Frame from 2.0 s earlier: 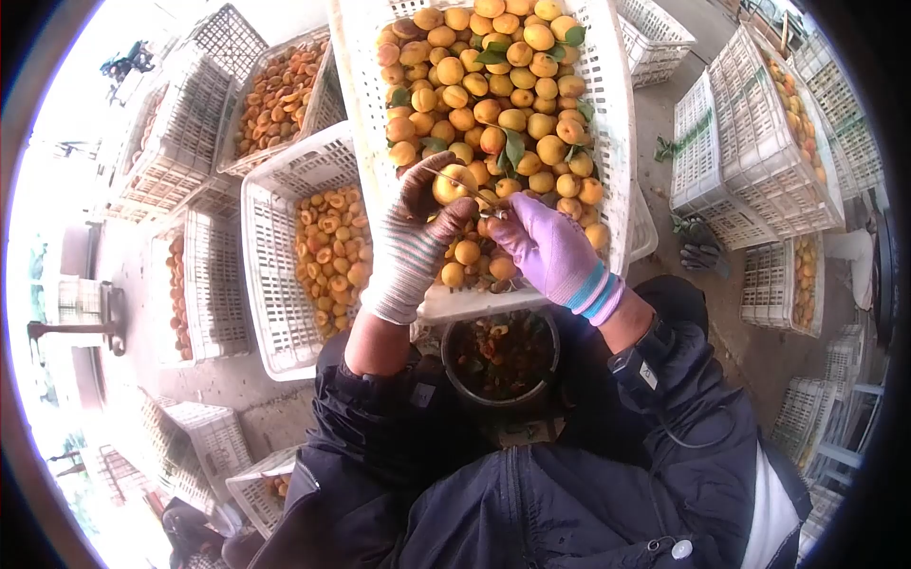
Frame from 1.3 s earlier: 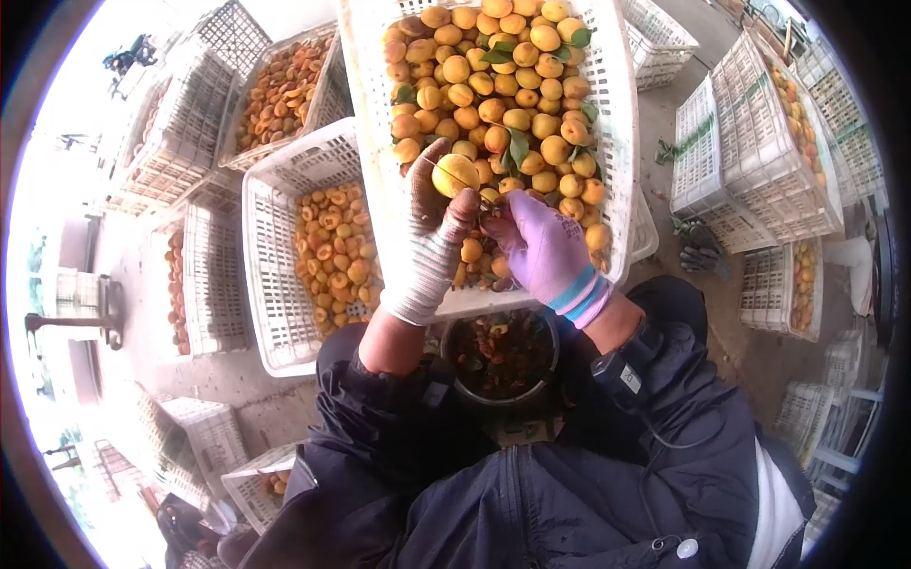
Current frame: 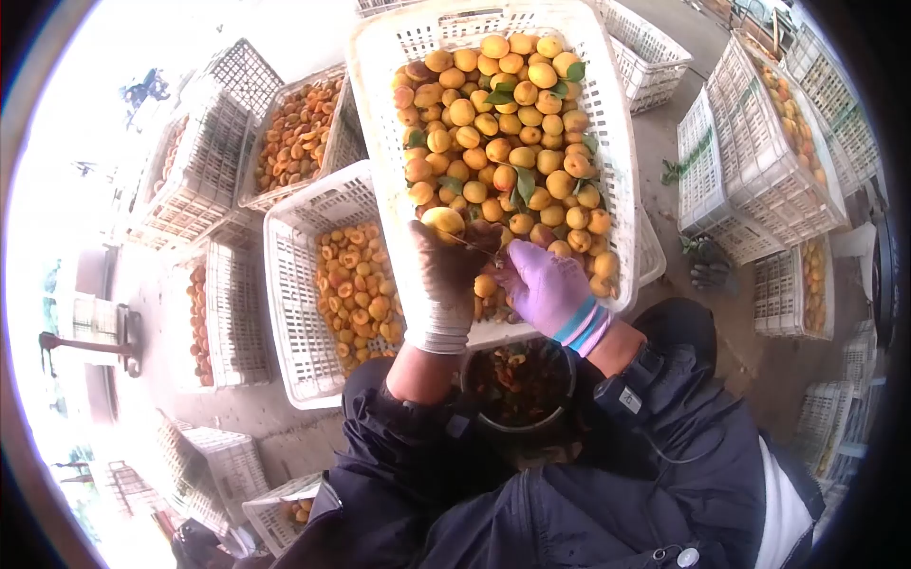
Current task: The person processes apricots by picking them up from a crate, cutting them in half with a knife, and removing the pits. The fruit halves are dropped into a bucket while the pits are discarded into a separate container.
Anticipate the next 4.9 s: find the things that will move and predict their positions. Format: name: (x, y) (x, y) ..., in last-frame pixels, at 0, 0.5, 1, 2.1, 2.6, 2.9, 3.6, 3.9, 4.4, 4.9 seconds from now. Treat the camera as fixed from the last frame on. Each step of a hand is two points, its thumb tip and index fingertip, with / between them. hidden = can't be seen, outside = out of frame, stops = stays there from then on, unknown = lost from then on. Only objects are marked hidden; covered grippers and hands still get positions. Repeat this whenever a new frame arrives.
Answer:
curved knife with red handle: (488, 255) (530, 201) (484, 258) (521, 218) (520, 223) (549, 184) (528, 197) (523, 207) (558, 181) (498, 222)
yellow apricot: (443, 225) (503, 242) (496, 272) (517, 249) (512, 259) (527, 225) (514, 242) (508, 244) (538, 220) (495, 257)
left hand: (412, 215)/(460, 202) (506, 236)/(487, 200) (476, 235)/(511, 232) (507, 236)/(524, 258) (497, 230)/(531, 249) (520, 263)/(511, 268) (519, 259)/(505, 243) (514, 256)/(506, 245) (469, 246)/(460, 233) (485, 228)/(512, 238)
right hand: (503, 265)/(514, 254) (520, 223)/(517, 209) (488, 262)/(497, 244) (512, 262)/(507, 226) (508, 257)/(504, 233) (536, 206)/(520, 210) (524, 212)/(515, 214) (518, 222)/(514, 228) (545, 200)/(534, 205) (500, 246)/(498, 224)

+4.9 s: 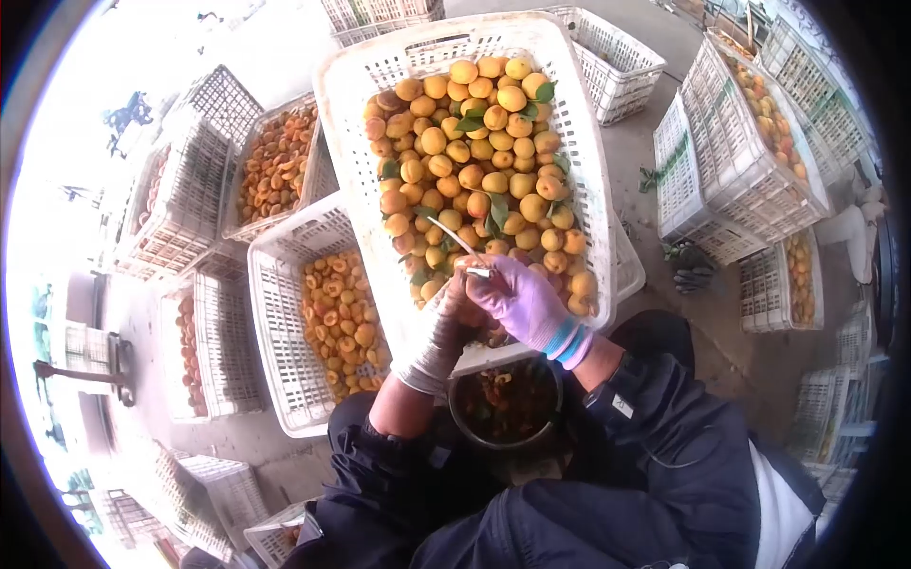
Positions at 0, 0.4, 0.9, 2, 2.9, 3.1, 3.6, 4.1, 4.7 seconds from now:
curved knife with red handle: (470, 256) (619, 162) (676, 164) (561, 191) (474, 276) (488, 275) (496, 276) (485, 282) (486, 277)
yellow apricot: (470, 289) (321, 312) hidden hidden hidden hidden hidden hidden hidden
yellow apricot: hidden hidden hidden (441, 258) (436, 263) (457, 252) (465, 256) (454, 260) (456, 260)
left hand: (459, 260)/(487, 267) (342, 294)/(315, 277) (528, 222)/(530, 182) (424, 245)/(439, 225) (462, 265)/(439, 231) (468, 260)/(453, 223) (479, 262)/(463, 226) (439, 259)/(456, 237) (462, 257)/(459, 235)
right hand: (472, 279)/(470, 257) (603, 167)/(586, 172) (664, 161)/(644, 165) (557, 205)/(536, 210) (481, 289)/(484, 272) (497, 287)/(500, 272) (499, 287)/(511, 283) (489, 291)/(501, 281) (489, 290)/(503, 282)

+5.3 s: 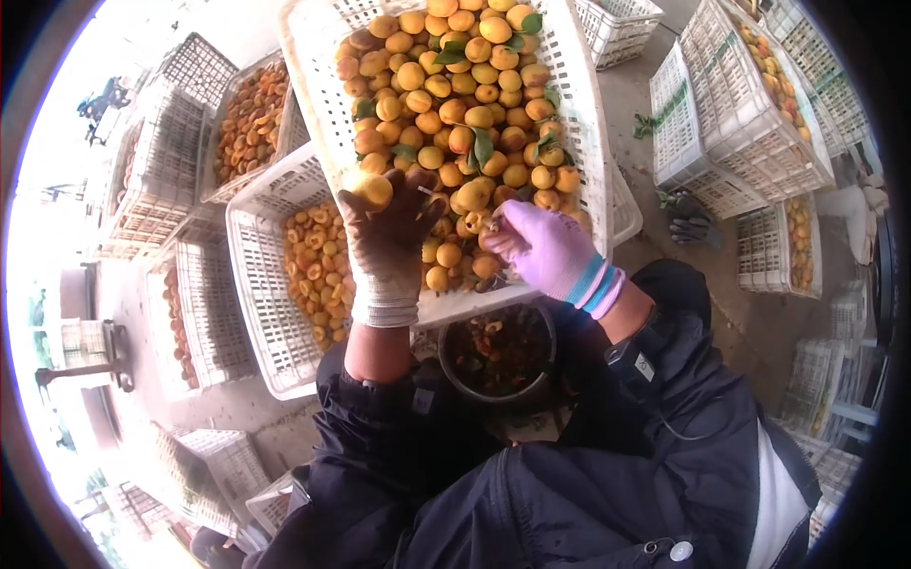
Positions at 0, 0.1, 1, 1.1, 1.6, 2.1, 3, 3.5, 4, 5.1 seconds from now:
curved knife with red handle: (475, 216) (504, 193) (504, 164) (519, 148) (481, 187) (487, 205) (478, 215) (569, 117) (572, 122) (446, 200)
yellow apricot: (370, 192) (390, 190) (471, 223) (477, 210) (482, 213) (480, 235) (468, 231) (274, 257) hidden hidden
large yellow apricot: (474, 195) (474, 195) (474, 195) (474, 195) (474, 195) (474, 195) (474, 195) (474, 195) hidden (409, 185)
left hand: (340, 186)/(403, 166) (365, 182)/(407, 166) (440, 187)/(485, 210) (434, 181)/(485, 205) (468, 205)/(492, 210) (463, 216)/(510, 241) (452, 211)/(485, 211) (307, 227)/(265, 207) (487, 205)/(472, 166) (407, 187)/(401, 153)
right hand: (490, 231)/(502, 217) (493, 209)/(501, 197) (494, 185)/(483, 186) (511, 164)/(490, 176) (478, 231)/(470, 185) (477, 250)/(479, 207) (464, 240)/(465, 198) (555, 126)/(532, 133) (580, 109)/(556, 113) (452, 214)/(465, 210)

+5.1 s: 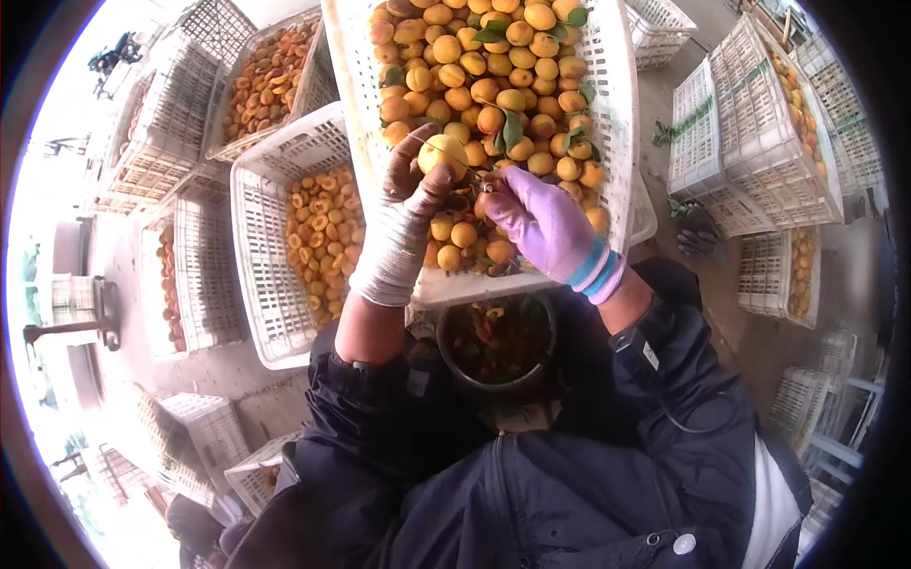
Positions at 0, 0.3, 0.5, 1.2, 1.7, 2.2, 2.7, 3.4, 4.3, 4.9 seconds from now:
curved knife with red handle: (481, 176) (489, 180) (494, 182) (498, 187) (492, 184) (497, 186) (486, 202) (508, 166) (550, 127) (520, 151)
large yellow apricot: (443, 156) (451, 156) (457, 156) (471, 165) (455, 162) (457, 157) (457, 171) (505, 195) (500, 183) (500, 218)
left hand: (446, 156)/(438, 122) (467, 161)/(445, 124) (477, 163)/(449, 122) (483, 169)/(466, 135) (476, 161)/(463, 136) (475, 158)/(461, 129) (419, 151)/(456, 141) (495, 183)/(486, 146) (443, 159)/(493, 175) (504, 189)/(524, 201)
right hand: (487, 191)/(498, 190) (496, 191)/(508, 187) (502, 191)/(518, 189) (501, 195)/(513, 194) (494, 196)/(510, 198) (498, 196)/(512, 197) (490, 215)/(508, 205) (506, 194)/(512, 174) (544, 153)/(512, 142) (509, 189)/(497, 178)

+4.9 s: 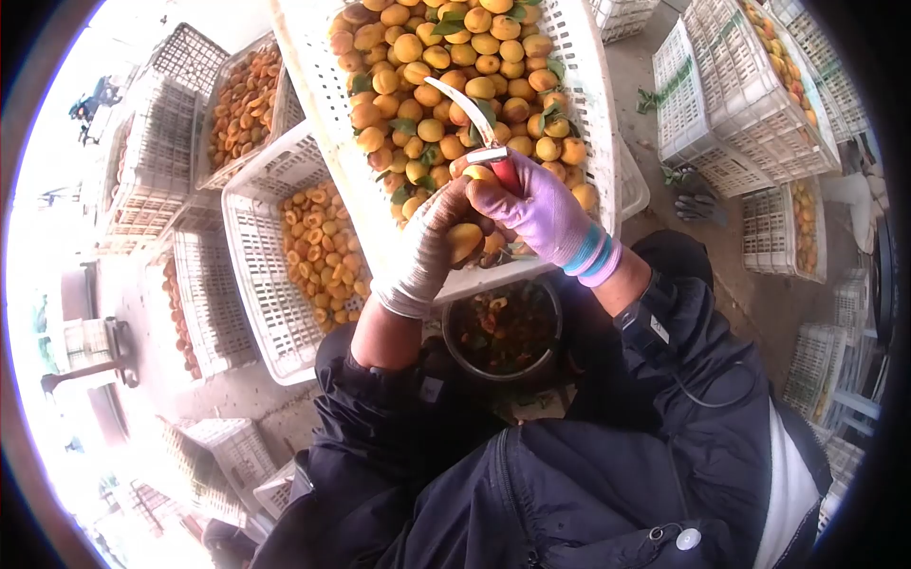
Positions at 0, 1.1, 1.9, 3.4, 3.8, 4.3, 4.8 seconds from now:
curved knife with red handle: (483, 139) (507, 113) (594, 56) (463, 145) (448, 177) (454, 188) (451, 180)
large yellow apricot: (471, 211) (335, 227) hidden hidden hidden hidden hidden
left hand: (473, 180)/(498, 189) (358, 214)/(343, 202) (392, 134)/(383, 115) (427, 154)/(405, 131) (427, 151)/(400, 115) (422, 167)/(415, 133) (417, 153)/(400, 118)
right hand: (475, 180)/(466, 170) (508, 134)/(496, 141) (601, 67)/(570, 86) (477, 165)/(478, 162) (464, 182)/(473, 180) (458, 190)/(475, 186) (458, 189)/(475, 183)

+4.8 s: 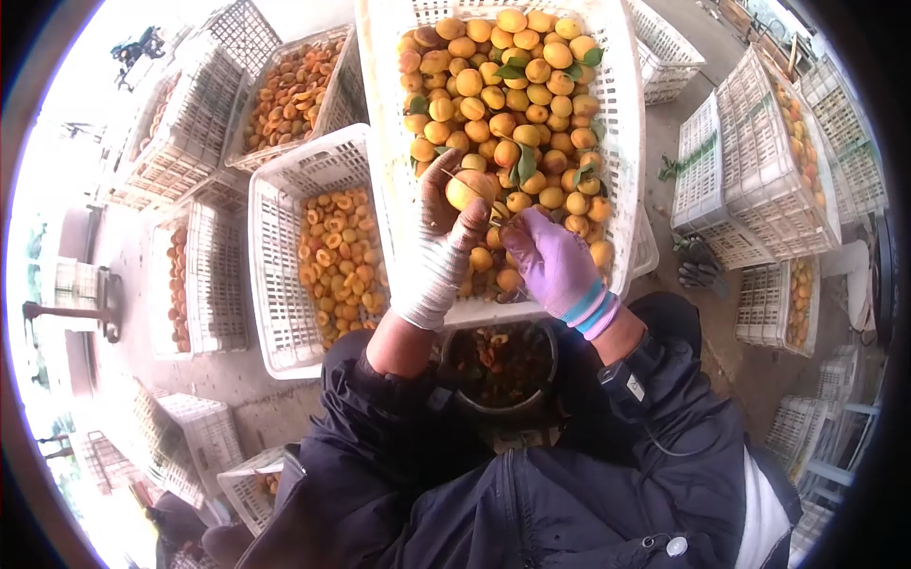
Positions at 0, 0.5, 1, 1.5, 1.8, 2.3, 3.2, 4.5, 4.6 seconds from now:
curved knife with red handle: (498, 216) (497, 220) (496, 232) (542, 179) (523, 179) (471, 222) (555, 157) (542, 167) (543, 165)
orange blushed apricot: (470, 191) (466, 192) (455, 197) (503, 210) (511, 220) (515, 217) (523, 212) (526, 201) (524, 203)
left hand: (483, 188)/(466, 151) (484, 189)/(477, 173) (418, 182)/(485, 183) (511, 206)/(505, 177) (520, 215)/(499, 182) (462, 217)/(499, 208) (487, 188)/(509, 187) (532, 224)/(523, 206) (530, 221)/(523, 206)
right hand: (504, 226)/(518, 223) (503, 228)/(520, 227) (501, 243)/(520, 240) (528, 210)/(536, 181) (520, 209)/(523, 207) (506, 244)/(525, 238) (567, 191)/(534, 185) (536, 183)/(526, 189) (538, 189)/(526, 190)

